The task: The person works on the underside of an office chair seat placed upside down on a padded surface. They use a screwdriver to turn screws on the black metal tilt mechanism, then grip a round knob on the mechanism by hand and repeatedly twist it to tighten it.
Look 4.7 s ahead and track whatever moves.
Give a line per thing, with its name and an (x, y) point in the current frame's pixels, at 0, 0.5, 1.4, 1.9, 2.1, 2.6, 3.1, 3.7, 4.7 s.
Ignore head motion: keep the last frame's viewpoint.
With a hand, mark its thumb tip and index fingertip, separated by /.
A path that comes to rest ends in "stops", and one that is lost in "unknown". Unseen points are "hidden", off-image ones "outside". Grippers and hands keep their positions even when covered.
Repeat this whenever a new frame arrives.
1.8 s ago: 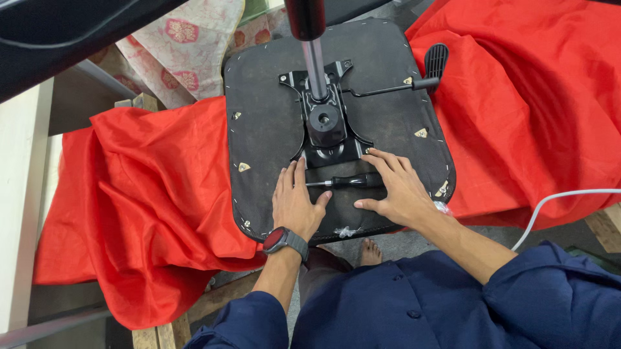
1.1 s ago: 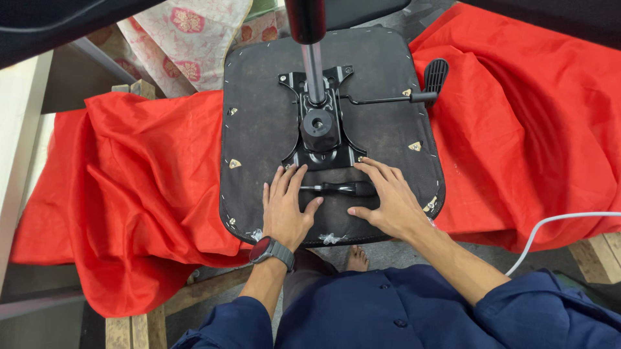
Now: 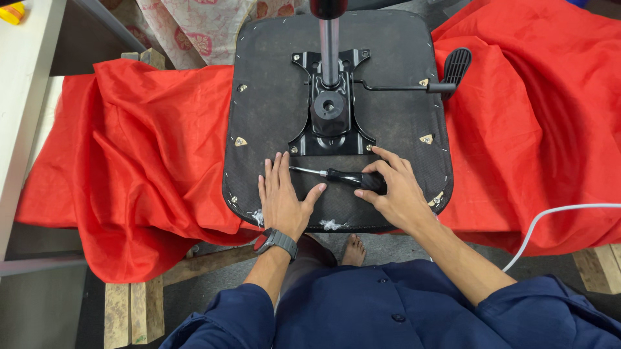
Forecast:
black-handled screwdriver: (345, 178) (349, 179) (348, 181) (347, 181) (346, 180) (346, 181) (345, 181) (346, 181) (357, 169)
left hand: (327, 182)/(282, 151) (318, 184)/(302, 164) (332, 187)/(333, 171) (331, 186)/(333, 171) (330, 187)/(331, 170) (331, 187)/(332, 171) (332, 188)/(333, 171) (332, 189)/(334, 172) (341, 180)/(341, 163)
right hand: (357, 196)/(365, 173) (356, 197)/(366, 174) (355, 199)/(362, 183) (355, 200)/(362, 184) (354, 199)/(361, 182) (353, 200)/(361, 183) (354, 200)/(362, 183) (355, 201)/(363, 184) (368, 183)/(375, 167)

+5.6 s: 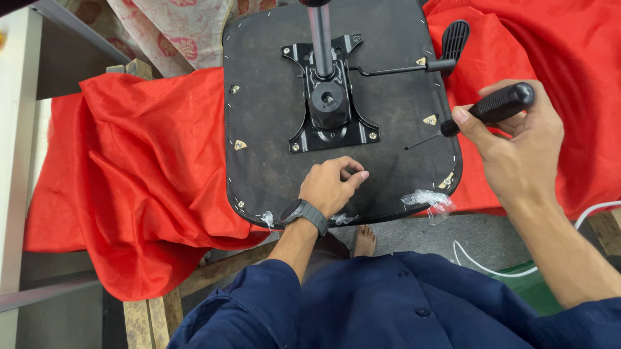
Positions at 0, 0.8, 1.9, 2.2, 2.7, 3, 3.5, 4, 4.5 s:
black-handled screwdriver: (477, 113) (462, 112) (425, 107) (423, 108) (421, 110) (419, 85) (407, 82) (401, 75) (400, 77)
left hand: (365, 173)/(361, 171) (373, 200)/(349, 216) (373, 198)/(352, 213) (375, 195)/(355, 211) (376, 192)/(356, 209) stops
right hand: (454, 110)/(485, 94) (441, 113)/(467, 95) (407, 108)/(428, 91) (401, 114)/(421, 94) (401, 117)/(418, 99) (399, 82)/(423, 74) (387, 76)/(416, 53) (387, 68)/(409, 32) (387, 60)/(408, 40)

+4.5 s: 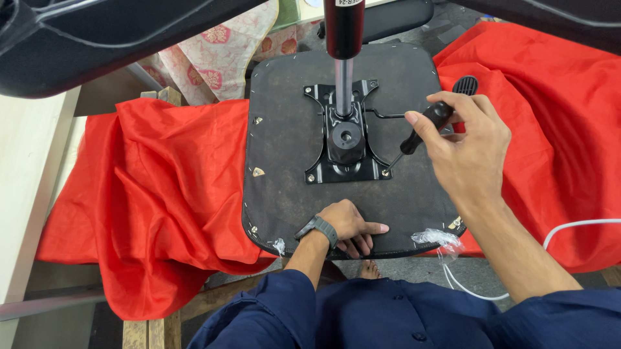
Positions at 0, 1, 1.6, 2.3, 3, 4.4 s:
right hand: (411, 115)/(431, 100) (416, 126)/(430, 99) (420, 125)/(434, 96) (423, 123)/(428, 96) (415, 137)/(417, 93) (421, 128)/(421, 99)

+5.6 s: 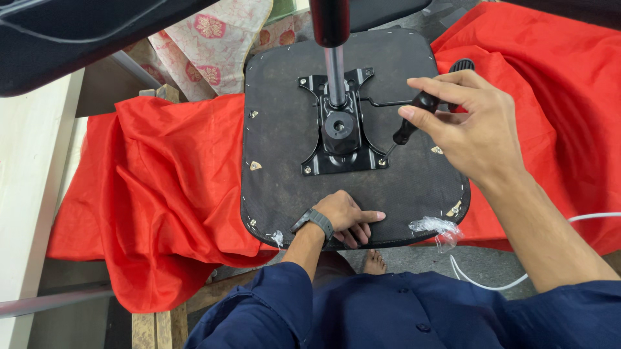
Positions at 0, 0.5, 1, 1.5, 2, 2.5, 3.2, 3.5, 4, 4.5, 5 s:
black-handled screwdriver: (410, 121) (414, 124) (410, 120) (405, 119) (414, 121) (417, 114) (426, 119) (423, 114) (409, 105) (392, 100) (393, 98)
right hand: (407, 114)/(412, 82) (425, 118)/(415, 90) (408, 122)/(421, 74) (390, 119)/(412, 94) (397, 136)/(404, 111) (398, 132)/(408, 104) (411, 132)/(423, 89) (405, 126)/(427, 98) (386, 108)/(418, 77) (375, 98)/(388, 58) (382, 92)/(389, 56)

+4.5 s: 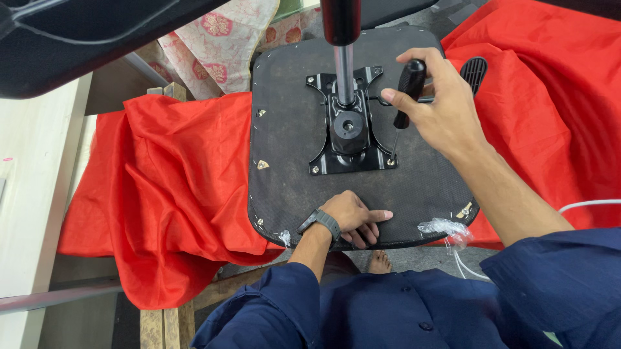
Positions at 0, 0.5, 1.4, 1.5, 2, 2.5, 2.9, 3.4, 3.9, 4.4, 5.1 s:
black-handled screwdriver: (407, 101) (407, 98) (400, 103) (396, 104) (392, 107) (392, 109) (399, 108) (402, 111) (398, 109) (390, 103) (389, 105)
right hand: (388, 99)/(403, 58) (396, 92)/(405, 55) (383, 93)/(393, 63) (377, 96)/(388, 67) (382, 93)/(378, 70) (382, 92)/(381, 69) (380, 94)/(400, 79) (390, 93)/(406, 71) (385, 94)/(395, 71) (384, 81)/(381, 61) (371, 89)/(383, 66)

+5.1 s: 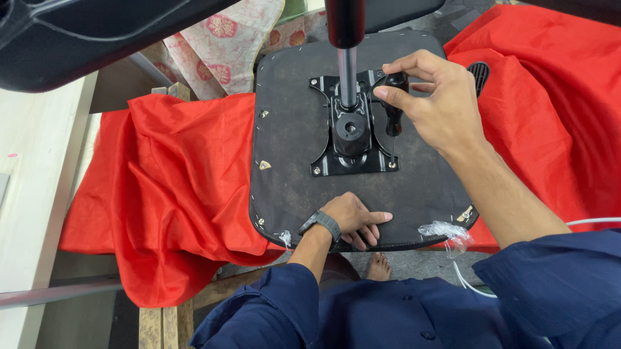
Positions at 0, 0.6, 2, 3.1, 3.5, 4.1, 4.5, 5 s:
black-handled screwdriver: (394, 109) (399, 106) (404, 107) (402, 116) (405, 115) (405, 116) (397, 119) (403, 119)
right hand: (377, 92)/(389, 71) (399, 83)/(393, 63) (395, 97)/(400, 66) (389, 102)/(399, 85) (392, 99)/(407, 78) (402, 102)/(399, 78) (388, 114)/(385, 84) (401, 105)/(392, 87)

